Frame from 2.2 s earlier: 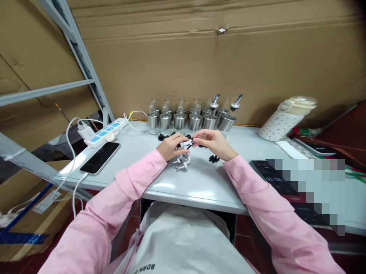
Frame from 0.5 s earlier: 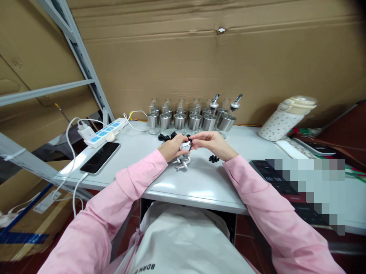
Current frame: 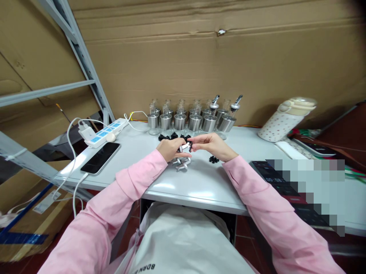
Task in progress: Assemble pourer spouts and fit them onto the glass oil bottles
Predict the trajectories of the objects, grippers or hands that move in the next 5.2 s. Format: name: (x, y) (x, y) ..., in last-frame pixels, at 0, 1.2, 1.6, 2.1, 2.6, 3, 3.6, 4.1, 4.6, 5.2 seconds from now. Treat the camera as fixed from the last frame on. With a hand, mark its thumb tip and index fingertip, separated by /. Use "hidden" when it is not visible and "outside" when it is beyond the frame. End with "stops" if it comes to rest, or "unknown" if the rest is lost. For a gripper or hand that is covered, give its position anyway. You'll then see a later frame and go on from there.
left hand: (192, 157)/(183, 146) (194, 157)/(185, 148) (193, 153)/(184, 149) (193, 155)/(184, 148) (193, 156)/(183, 149) (191, 153)/(184, 150) (190, 149)/(188, 147) (190, 149)/(189, 142) (192, 153)/(188, 138) (191, 149)/(188, 140)
right hand: (192, 148)/(186, 140) (191, 148)/(190, 142) (191, 147)/(191, 143) (192, 149)/(191, 142) (192, 148)/(192, 142) (191, 150)/(187, 143) (192, 151)/(188, 142) (193, 152)/(196, 143) stops

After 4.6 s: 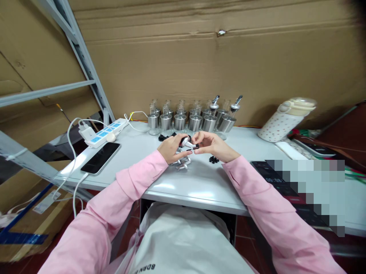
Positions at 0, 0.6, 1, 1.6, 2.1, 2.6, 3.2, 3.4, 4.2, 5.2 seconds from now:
silver pourer spout with black cap: (188, 143) (188, 143) (189, 138) (233, 110) (291, 96) (242, 112) (229, 137) (227, 139) (226, 143) (223, 140)
glass oil bottle with steel sleeve: (195, 123) (195, 123) (195, 123) (194, 122) (206, 106) (207, 168) (210, 171) stops
left hand: (192, 153)/(188, 138) (191, 149)/(188, 140) (191, 146)/(189, 136) (200, 111)/(198, 108) (211, 83)/(208, 84) (225, 156)/(215, 151) (230, 165)/(225, 148) (228, 166)/(227, 156) (228, 165)/(229, 150) (228, 160)/(228, 145)
right hand: (194, 153)/(199, 145) (194, 152)/(199, 144) (196, 140)/(201, 137) (246, 107)/(248, 110) (317, 99)/(321, 93) (256, 105)/(246, 105) (230, 121)/(222, 133) (225, 125)/(222, 141) (214, 136)/(198, 146) (255, 103)/(213, 121)

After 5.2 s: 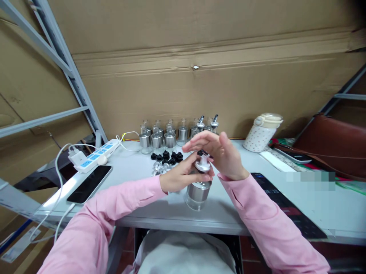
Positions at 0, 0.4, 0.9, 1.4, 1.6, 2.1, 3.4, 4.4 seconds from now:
silver pourer spout with black cap: (202, 161) (192, 115) (185, 121) stops
glass oil bottle with steel sleeve: (198, 190) (192, 139) (185, 139) stops
left hand: (211, 179)/(211, 163) (202, 126)/(199, 114) (190, 127)/(187, 121) (186, 131)/(181, 117) (175, 150)/(175, 141) (177, 176)/(180, 166) (179, 178)/(182, 170) (180, 177)/(180, 176)
right hand: (222, 130)/(193, 144) (235, 119)/(218, 126) (202, 143)/(204, 147) (212, 175)/(209, 172) (212, 176)/(207, 172) (210, 179)/(205, 174) (203, 169)/(203, 167) (196, 160)/(198, 159)

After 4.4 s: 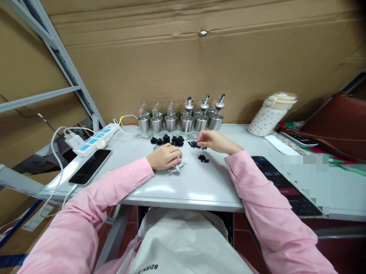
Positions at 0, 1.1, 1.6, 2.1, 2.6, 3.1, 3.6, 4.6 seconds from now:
left hand: (181, 160)/(181, 159) (179, 152)/(178, 151) (181, 152)/(174, 152) (181, 151)/(173, 152) (182, 159)/(187, 155) (185, 164)/(187, 156) (186, 165)/(186, 154) (184, 168)/(189, 156)
right hand: (198, 144)/(200, 143) (191, 146)/(191, 147) (188, 149)/(186, 149) (186, 150)/(183, 151) (190, 152)/(189, 155) (189, 150)/(191, 148) (190, 146)/(194, 147) (189, 147)/(185, 150)

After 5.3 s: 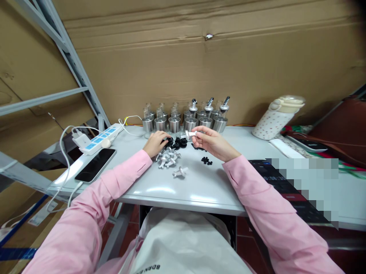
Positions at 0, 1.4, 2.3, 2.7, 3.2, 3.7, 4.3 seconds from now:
silver pourer spout body: (190, 135) (189, 137) (188, 142) stops
black pourer stopper: (169, 142) (180, 144) (183, 144) (184, 145) (184, 146) (184, 148) (184, 150)
left hand: (168, 141)/(171, 139) (178, 153)/(179, 154) (179, 152)/(182, 152) (180, 151)/(184, 149) (179, 151)/(183, 145) (178, 153)/(187, 146) (179, 155)/(187, 143)
right hand: (195, 134)/(193, 132) (193, 135)/(191, 135) (193, 138)/(189, 140) (192, 139)/(189, 140) (193, 139)/(189, 141) (192, 141)/(188, 142) (191, 143)/(188, 143)

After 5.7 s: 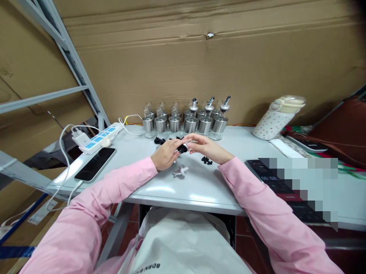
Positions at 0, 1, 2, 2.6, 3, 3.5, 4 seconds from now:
left hand: (180, 153)/(188, 141) (180, 149)/(181, 139) (180, 151)/(182, 143) (177, 153)/(182, 146) stops
right hand: (187, 145)/(183, 141) (184, 150)/(177, 138) (185, 153)/(178, 142) (184, 155)/(180, 147) stops

